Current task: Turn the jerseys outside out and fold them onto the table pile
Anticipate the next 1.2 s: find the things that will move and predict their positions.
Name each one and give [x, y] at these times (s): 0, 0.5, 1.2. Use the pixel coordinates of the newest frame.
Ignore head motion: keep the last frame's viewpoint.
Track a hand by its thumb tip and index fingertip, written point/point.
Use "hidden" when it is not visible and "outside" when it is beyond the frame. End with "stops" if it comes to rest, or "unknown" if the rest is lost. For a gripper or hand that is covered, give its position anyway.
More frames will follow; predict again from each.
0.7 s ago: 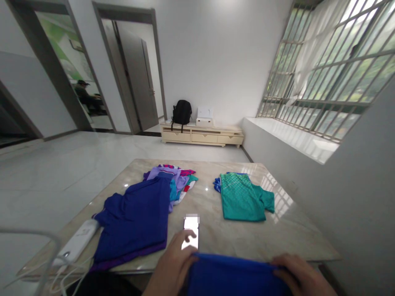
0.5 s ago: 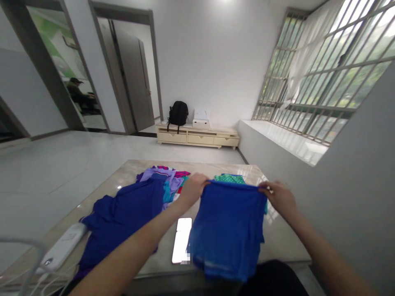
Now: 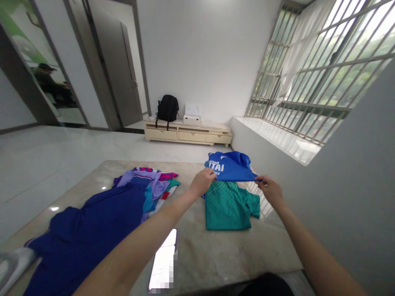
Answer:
blue jersey with white lettering: [231, 167] [226, 205] [226, 205]
left hand: [215, 181]/[215, 182] [144, 232]/[151, 226] [119, 271]/[120, 251]
right hand: [256, 181]/[254, 180] [258, 250]/[255, 247] [232, 255]/[231, 254]

